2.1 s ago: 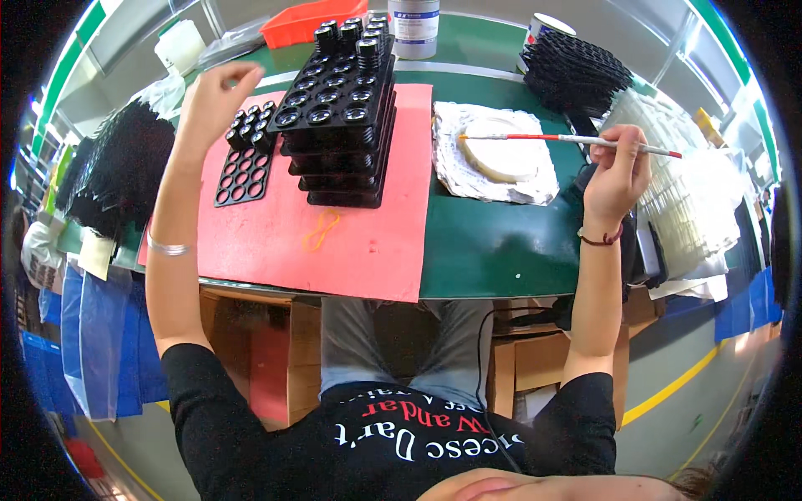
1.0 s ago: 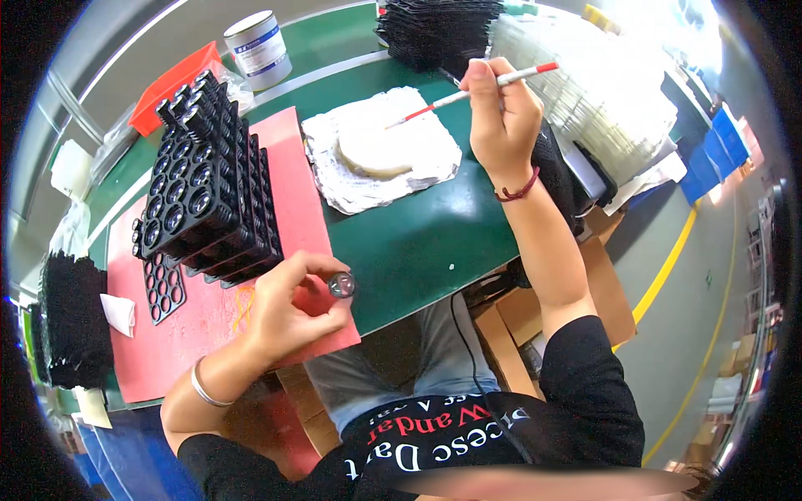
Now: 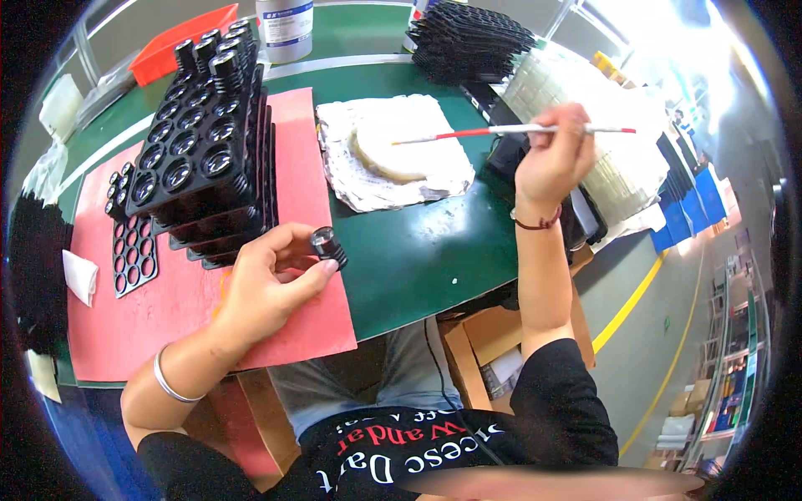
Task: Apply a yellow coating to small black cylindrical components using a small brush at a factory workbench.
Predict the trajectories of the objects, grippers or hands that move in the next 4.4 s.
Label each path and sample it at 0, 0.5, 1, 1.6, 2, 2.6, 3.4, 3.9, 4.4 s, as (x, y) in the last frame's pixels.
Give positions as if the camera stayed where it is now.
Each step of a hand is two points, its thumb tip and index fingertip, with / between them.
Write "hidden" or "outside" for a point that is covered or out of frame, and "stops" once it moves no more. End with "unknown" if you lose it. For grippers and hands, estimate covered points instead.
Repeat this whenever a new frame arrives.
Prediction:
red and white paintbrush: (514, 129) (472, 176) (466, 170) (475, 161) (490, 126) (490, 119) (501, 120) (525, 118) (524, 121)
black cylindrical component: (328, 247) (331, 240) (330, 240) (333, 237) (253, 332) (122, 217) stops
black cylindrical component: (186, 55) (186, 55) (186, 55) (186, 55) (186, 55) (186, 55) (185, 57) (169, 60) (362, 283)
left hand: (328, 267)/(326, 245) (329, 254)/(330, 243) (328, 257)/(329, 240) (325, 259)/(334, 231) (264, 339)/(232, 297) (126, 224)/(115, 217) (182, 68)/(171, 63) (126, 100)/(111, 44) (344, 297)/(353, 268)
right hand: (577, 107)/(549, 113) (609, 130)/(567, 141) (587, 120)/(550, 134) (588, 114)/(555, 130) (588, 110)/(555, 115) (582, 104)/(551, 108) (574, 103)/(541, 110) (541, 90)/(519, 102) (536, 97)/(523, 112)

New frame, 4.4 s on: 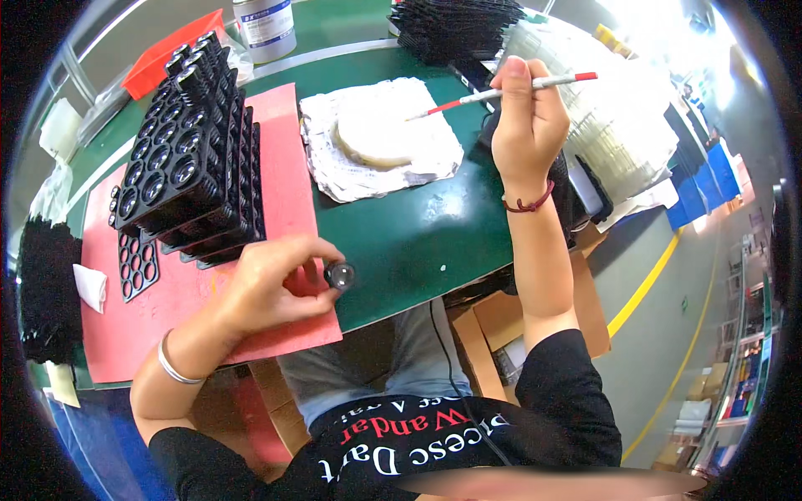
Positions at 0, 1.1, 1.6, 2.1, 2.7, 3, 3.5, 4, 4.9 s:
red and white paintbrush: (501, 91) (493, 116) (490, 105) (472, 109) (441, 134) (444, 133) (450, 122) (446, 139) (456, 104)
black cylindrical component: (340, 274) (333, 247) (323, 235) (306, 221) (305, 220) (308, 222) (312, 220) (307, 225) (335, 285)
left hand: (328, 288)/(333, 259) (333, 269)/(331, 247) (328, 253)/(331, 237) (311, 232)/(320, 226) (308, 233)/(315, 229) (309, 235)/(318, 224) (310, 236)/(320, 216) (315, 242)/(312, 230) (320, 317)/(323, 276)
right hand: (510, 63)/(500, 82) (530, 79)/(505, 102) (582, 70)/(544, 87) (591, 70)/(557, 81) (560, 63)/(526, 86) (560, 63)/(527, 85) (563, 62)/(527, 81) (562, 64)/(524, 85) (562, 59)/(533, 73)

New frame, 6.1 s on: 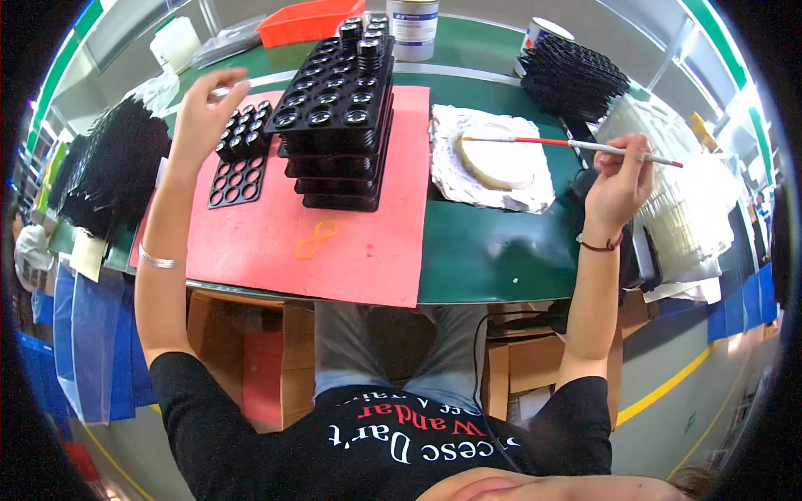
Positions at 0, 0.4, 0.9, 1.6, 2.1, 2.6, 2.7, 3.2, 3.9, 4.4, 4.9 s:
red and white paintbrush: (574, 143) (580, 143) (579, 142) (542, 185) (544, 182) (550, 182) (552, 171) (566, 148) (567, 142) (577, 135) (572, 116)
black cylindrical component: (350, 36) (347, 33) (426, 264) (420, 210) (421, 215) (424, 221) (422, 222) (251, 166) (245, 156) stops
black cylindrical component: (368, 54) (368, 54) (368, 54) (368, 54) (368, 54) (368, 54) (368, 54) (368, 54) (368, 54) (368, 54) (384, 62)
left hand: (240, 95)/(232, 83) (343, 42)/(333, 34) (404, 249)/(429, 223) (415, 218)/(413, 212) (412, 223)/(414, 210) (412, 230)/(426, 212) (410, 233)/(424, 214) (261, 183)/(249, 160) (252, 161)/(238, 151) (335, 65)/(309, 50) (387, 91)/(380, 54)
right hand: (648, 139)/(621, 141) (646, 140)/(620, 142) (657, 147)/(630, 144) (650, 154)/(619, 162) (644, 149)/(616, 159) (647, 146)/(618, 155) (646, 145)/(619, 155) (652, 145)/(628, 148) (650, 141)/(624, 142) (641, 143)/(619, 137) (639, 137)/(620, 130)

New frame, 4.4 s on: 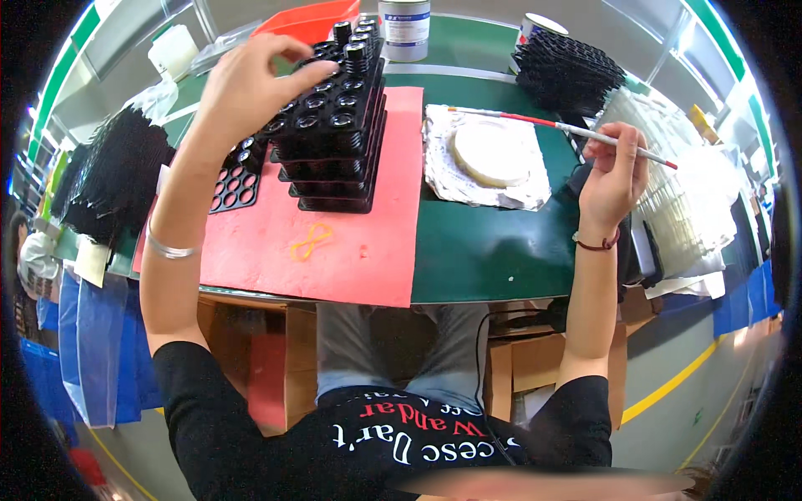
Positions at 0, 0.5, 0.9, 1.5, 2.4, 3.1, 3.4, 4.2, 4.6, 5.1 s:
red and white paintbrush: (566, 128) (561, 109) (541, 130) (529, 178) (541, 174) (562, 120) (559, 122) (568, 126) (584, 142) (582, 148)
black cylindrical component: (355, 58) (364, 65) (393, 191) (388, 196) (401, 200) (209, 158) (232, 162) hidden hidden hidden
black cylindrical component: (342, 34) (342, 34) (342, 34) (342, 34) (342, 34) (342, 34) (342, 34) (341, 34) (318, 2) (412, 233)
left hand: (320, 70)/(296, 56) (367, 93)/(358, 58) (387, 205)/(398, 180) (384, 210)/(382, 195) (389, 214)/(407, 193) (216, 169)/(209, 161) (232, 170)/(226, 163) (342, 42)/(331, 31) (315, 30)/outside (405, 249)/(411, 225)
right hand: (632, 133)/(610, 128) (631, 127)/(610, 121) (646, 142)/(621, 135) (632, 157)/(612, 158) (630, 149)/(616, 146) (644, 138)/(632, 126) (640, 137)/(629, 126) (626, 129)/(598, 130) (632, 136)/(604, 141) (603, 126)/(586, 146)

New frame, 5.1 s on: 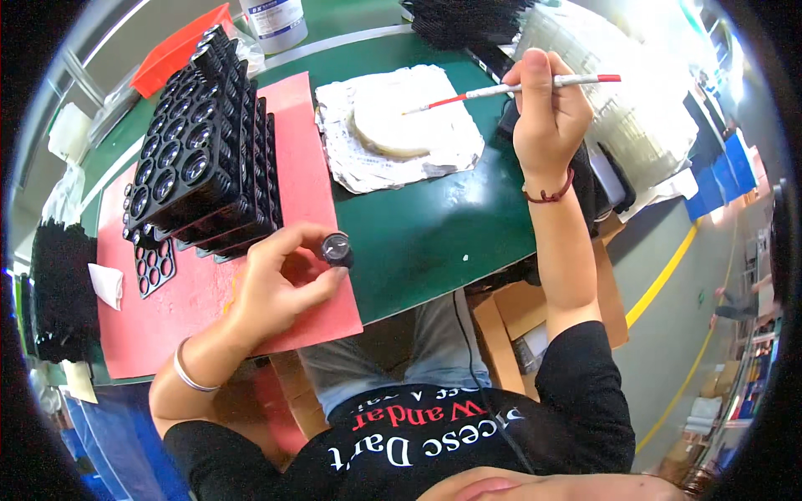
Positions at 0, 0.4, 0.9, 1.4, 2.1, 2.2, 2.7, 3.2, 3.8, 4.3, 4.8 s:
red and white paintbrush: (509, 88) (494, 97) (457, 143) (454, 146) (461, 137) (465, 127) (484, 81) (485, 77) (485, 72) (505, 69) (525, 94)
black cylindrical component: (337, 249) (325, 234) (324, 231) (322, 230) (325, 231) (323, 235) (112, 266) (134, 244) (130, 251) stops
black cylindrical component: (208, 60) (208, 60) (208, 60) (208, 60) (208, 60) (208, 60) (208, 60) (208, 60) (208, 60) (192, 61) (354, 274)
left hand: (336, 269)/(334, 239) (326, 252)/(325, 234) (324, 246)/(320, 241) (320, 245)/(317, 240) (315, 254)/(325, 224) (314, 260)/(323, 230) (131, 269)/(115, 259) (138, 249)/(129, 244) (141, 125)/(130, 111) (196, 70)/(175, 66) (351, 288)/(347, 259)
right hand: (530, 54)/(513, 83) (594, 58)/(567, 74) (591, 66)/(559, 90) (578, 71)/(553, 94) (575, 62)/(555, 86) (579, 62)/(557, 83) (596, 64)/(571, 74) (590, 63)/(563, 67) (576, 54)/(537, 60) (553, 48)/(522, 60) (526, 60)/(525, 96)

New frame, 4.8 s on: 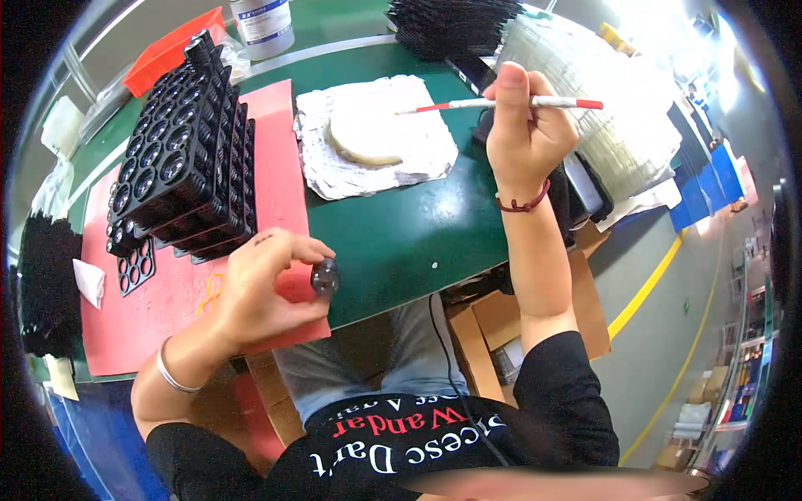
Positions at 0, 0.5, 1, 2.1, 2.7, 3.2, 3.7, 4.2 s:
red and white paintbrush: (499, 103) (480, 105) (482, 101) (436, 140) (440, 134) (450, 104) (458, 94) (458, 96)
black cylindrical component: (325, 278) (315, 255) (308, 232) (297, 217) (306, 215) (339, 277) (132, 265) (142, 241)
left hand: (323, 292)/(318, 263) (317, 274)/(305, 253) (312, 253)/(304, 234) (297, 232)/(301, 218) (297, 233)/(310, 204) (323, 307)/(322, 269) (140, 274)/(126, 263) (147, 247)/(136, 243)
right hand: (500, 68)/(500, 104) (499, 67)/(490, 96) (580, 69)/(534, 89) (565, 68)/(523, 93) (563, 67)/(523, 89) (565, 63)/(530, 83) (566, 60)/(526, 78) (562, 62)/(521, 78)

